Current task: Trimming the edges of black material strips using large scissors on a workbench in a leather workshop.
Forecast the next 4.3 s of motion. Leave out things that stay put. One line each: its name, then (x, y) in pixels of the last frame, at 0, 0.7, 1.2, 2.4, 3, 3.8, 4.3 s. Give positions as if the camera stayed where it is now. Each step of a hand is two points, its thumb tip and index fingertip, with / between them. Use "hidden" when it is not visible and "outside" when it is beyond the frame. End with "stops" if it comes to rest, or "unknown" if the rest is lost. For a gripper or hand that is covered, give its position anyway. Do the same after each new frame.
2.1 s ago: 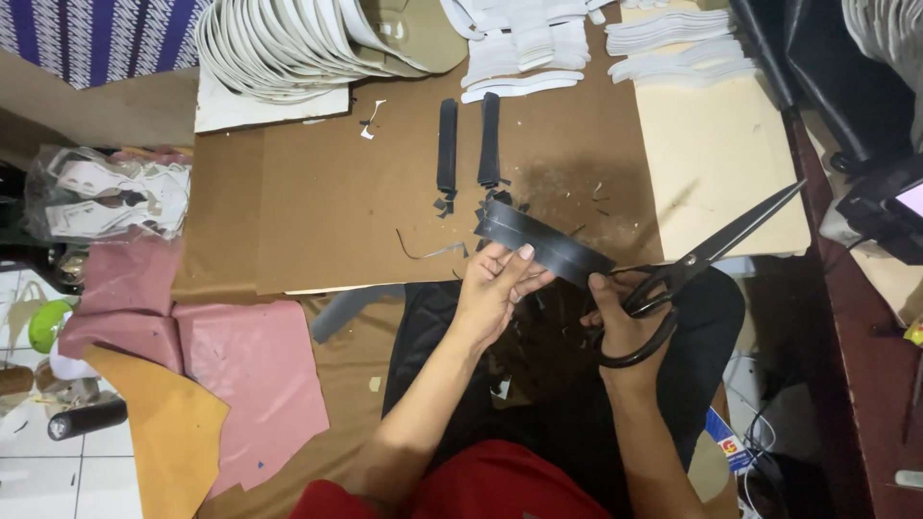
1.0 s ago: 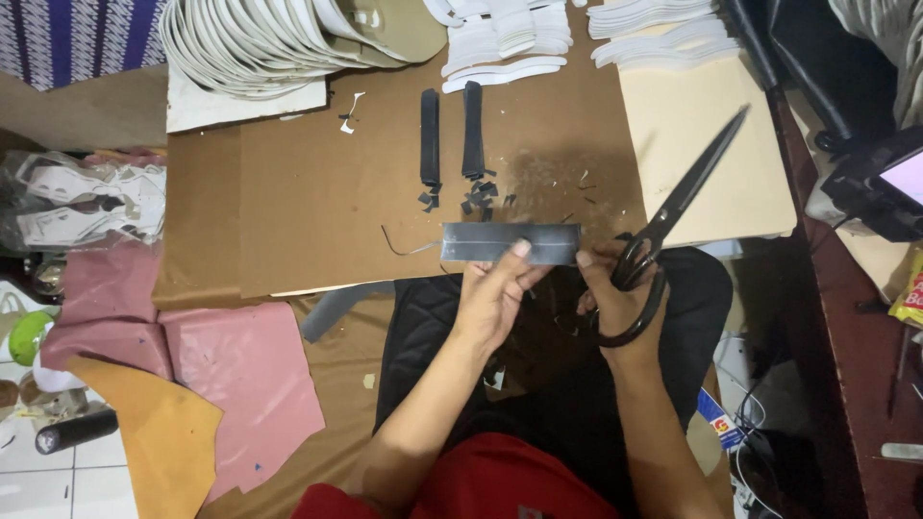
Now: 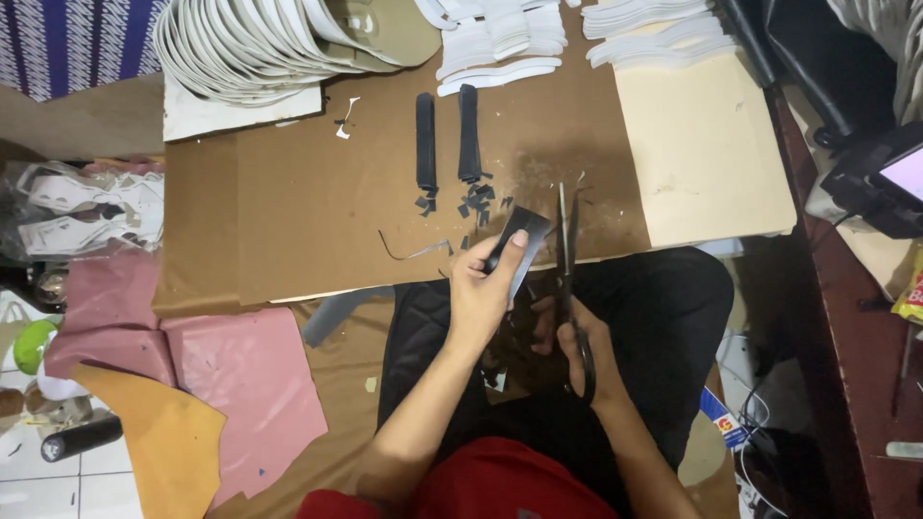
large black scissors: (567, 281) (564, 279) (563, 286) (554, 301) (557, 294) (552, 298) (551, 299)
black material strip: (522, 239) (532, 248) (521, 242) (505, 202) (508, 212) (524, 190) (532, 195)
left hand: (518, 236)/(524, 260) (545, 241)/(545, 269) (521, 243)/(521, 254) (529, 232)/(510, 211) (541, 244)/(514, 210) (534, 248)/(527, 191) (535, 250)/(540, 196)
right hand: (560, 322)/(531, 316) (569, 339)/(532, 320) (585, 340)/(545, 342) (565, 330)/(530, 355) (557, 340)/(531, 349) (559, 351)/(539, 365) (552, 361)/(545, 374)

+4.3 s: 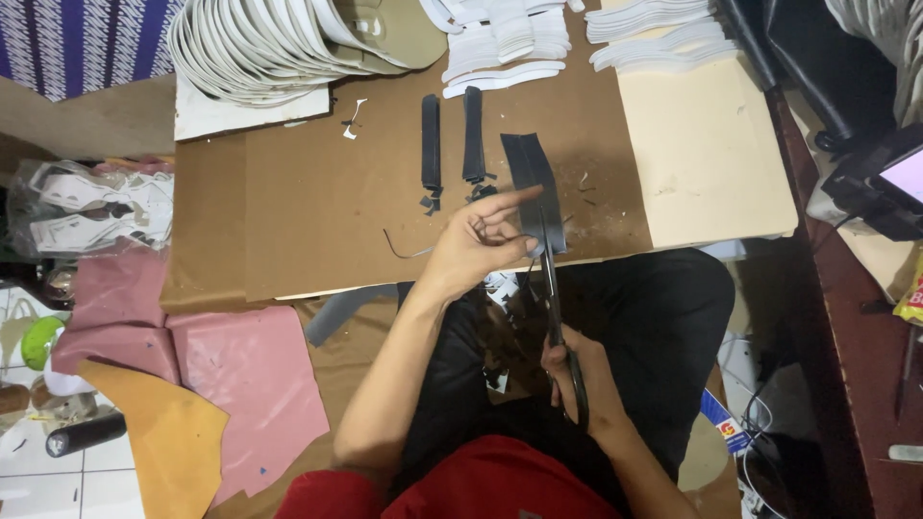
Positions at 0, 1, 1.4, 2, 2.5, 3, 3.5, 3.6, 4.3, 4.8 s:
large black scissors: (552, 296) (552, 289) (553, 275) (553, 274) (557, 261) (557, 263) (554, 257) (551, 255) (543, 270) (546, 274)
black material strip: (534, 192) (537, 198) (541, 206) (538, 204) (545, 221) (546, 222) (518, 214) (498, 217) (479, 238) (481, 243)
left hand: (536, 246)/(542, 193) (539, 240)/(539, 184) (543, 233)/(539, 176) (543, 230)/(535, 162) (544, 223)/(532, 170) (544, 220)/(534, 169) (524, 184)/(520, 163) (515, 181)/(510, 170) (520, 211)/(514, 198) (520, 213)/(516, 200)
right hand: (553, 356)/(546, 370) (539, 327)/(542, 354) (541, 315)/(542, 335) (539, 308)/(545, 330) (554, 277)/(540, 308) (547, 274)/(540, 304) (539, 271)/(540, 302) (542, 275)/(541, 305) (535, 319)/(550, 330) (540, 321)/(552, 336)

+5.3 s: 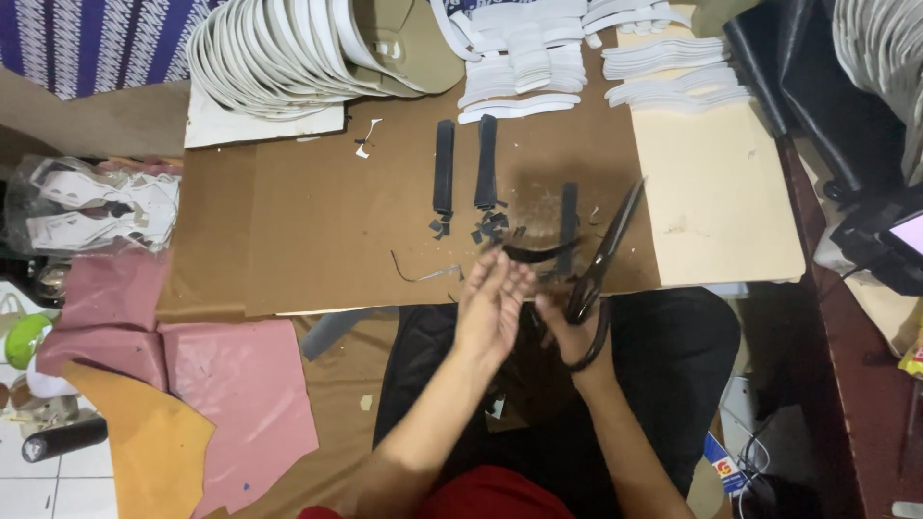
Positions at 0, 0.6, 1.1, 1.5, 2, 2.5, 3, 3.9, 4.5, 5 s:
large black scissors: (593, 278) (540, 255) (589, 285) (601, 299) (620, 308) (629, 319) (667, 286) (601, 346) (550, 356) (554, 361)
black material strip: (535, 254) (513, 272) (441, 184) (444, 166) hidden hidden hidden hidden hidden hidden
black material strip: (568, 229) (568, 229) (568, 229) (568, 229) (568, 230) (565, 245) (555, 339) (528, 331) (527, 335) (540, 343)
left hand: (504, 258)/(502, 253) (519, 262)/(515, 254) (442, 172)/(434, 172) (443, 155)/(437, 152) (581, 202)/(555, 203) (574, 206)/(555, 204) (533, 376)/(533, 345) (525, 302)/(508, 271) (524, 295)/(513, 265) (539, 305)/(524, 275)
right hand: (534, 292)/(542, 302) (505, 291)/(526, 280) (543, 321)/(571, 324) (559, 335)/(583, 338) (575, 333)/(591, 344) (571, 341)/(592, 340) (587, 300)/(628, 299) (534, 379)/(570, 372) (539, 386)/(528, 399) (541, 398)/(538, 345)

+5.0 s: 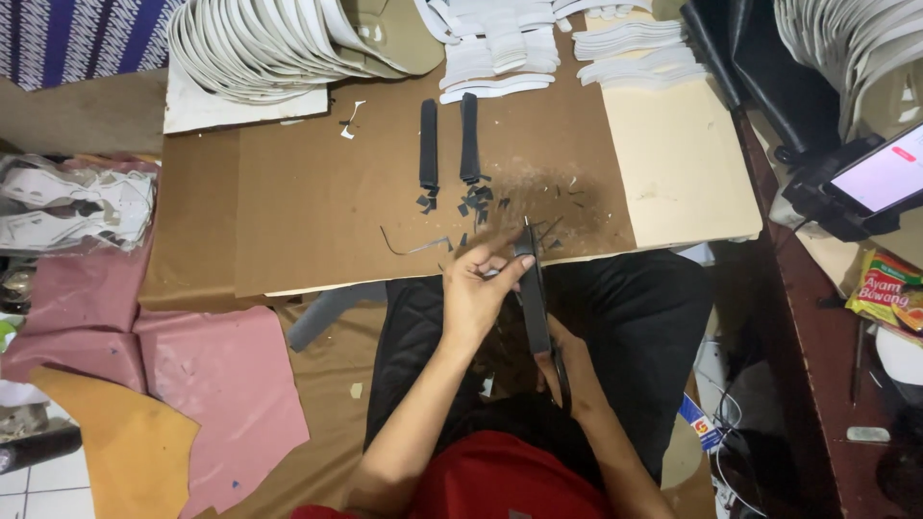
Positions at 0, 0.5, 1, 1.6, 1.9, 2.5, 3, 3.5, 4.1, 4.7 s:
large black scissors: (545, 316) (547, 317) (551, 318) (538, 324) (540, 325) (572, 308) (617, 281) (565, 301) (541, 308) (544, 310)
black material strip: (532, 294) (533, 294) (495, 252) (487, 262) (488, 259) (510, 282) (517, 288) (504, 299) (518, 278) (518, 275)
left hand: (530, 260)/(514, 235) (534, 262)/(518, 235) (510, 252)/(510, 262) (500, 275)/(505, 275) (502, 268)/(507, 269) (523, 303)/(522, 282) (497, 267)/(488, 252) (509, 249)/(514, 253) (523, 268)/(526, 277) (525, 268)/(529, 273)
right hand: (535, 347)/(528, 306) (532, 330)/(520, 328) (541, 358)/(535, 359) (540, 381)/(543, 375) (531, 375)/(549, 377) (571, 330)/(555, 352) (550, 325)/(572, 317) (541, 336)/(533, 340) (548, 351)/(509, 316) (552, 360)/(514, 348)

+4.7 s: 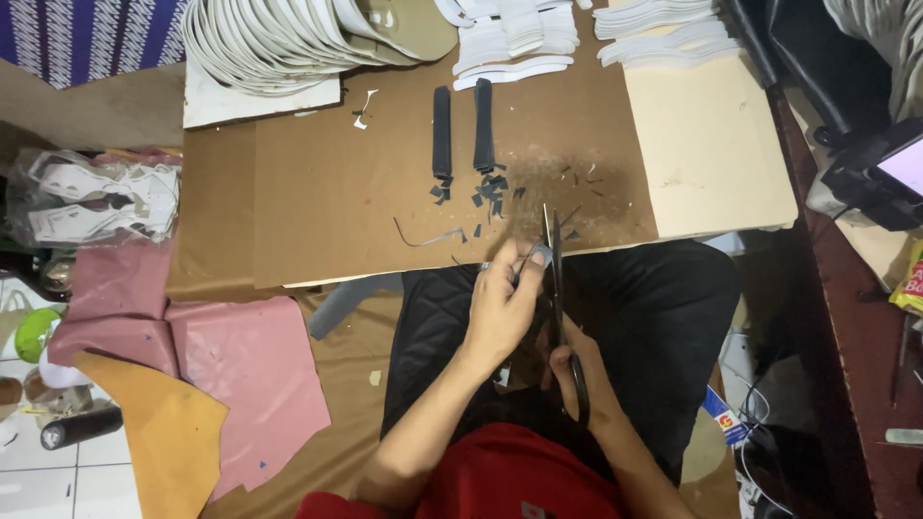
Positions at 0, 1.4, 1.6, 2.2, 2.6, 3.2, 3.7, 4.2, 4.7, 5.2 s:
large black scissors: (557, 303) (553, 317) (553, 323) (572, 326) (592, 174) (586, 154) stops
black material strip: (529, 267) (510, 273) (504, 270) (514, 268) (472, 201) (482, 134) (485, 121) hidden hidden hidden
left hand: (537, 260)/(541, 264) (536, 279)/(523, 294) (528, 283)/(518, 290) (516, 273)/(498, 285) (481, 183)/(489, 178) (487, 113)/(479, 112) (476, 103)/(473, 116) (477, 110)/(492, 133) (445, 132)/(432, 135) (461, 127)/(448, 133)
right hand: (564, 355)/(526, 340) (572, 365)/(549, 378) (576, 369)/(557, 384) (576, 362)/(594, 373) (587, 195)/(616, 188) (492, 125)/(493, 119) (494, 116)/(498, 109) (489, 123)/(491, 129) (481, 125)/(492, 132) (467, 122)/(493, 128)

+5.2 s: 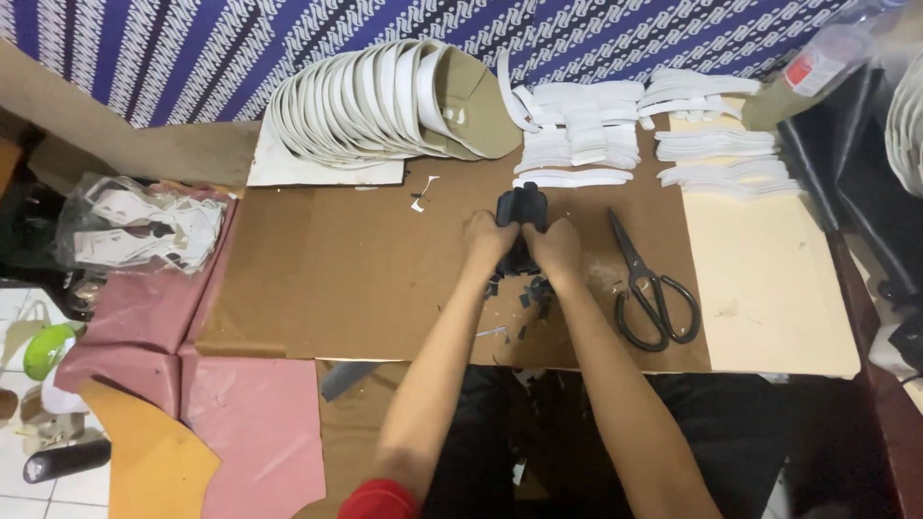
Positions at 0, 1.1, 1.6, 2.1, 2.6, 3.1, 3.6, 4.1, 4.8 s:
large black scissors: (637, 271) (637, 271) (637, 271) (637, 271) (637, 271) (631, 271) (658, 267) stops
stack of black strips: (508, 226) (319, 240) (303, 240) (303, 240) (289, 238) (289, 238) (289, 238) (289, 238) hidden
stack of black strips: (532, 223) (352, 228) (319, 228) (310, 228) (309, 226) (309, 226) (309, 226) (309, 226) hidden
pile of black scraps: (537, 294) (537, 294) (537, 294) (537, 294) (537, 294) (537, 294) (537, 294) (540, 379) hidden
left hand: (514, 227)/(499, 229) (313, 236)/(314, 243) (300, 234)/(290, 240) (299, 238)/(298, 238) (250, 261)/(257, 263) (514, 432)/(532, 432) (499, 285)/(508, 275) (522, 272)/(519, 248) (811, 408)/(823, 408)
right hand: (523, 229)/(545, 233) (339, 226)/(360, 226) (316, 229)/(331, 225) (307, 226)/(318, 226) (378, 242)/(387, 232) (601, 268)/(627, 251) (589, 267)/(601, 242) (564, 364)/(546, 348) outside

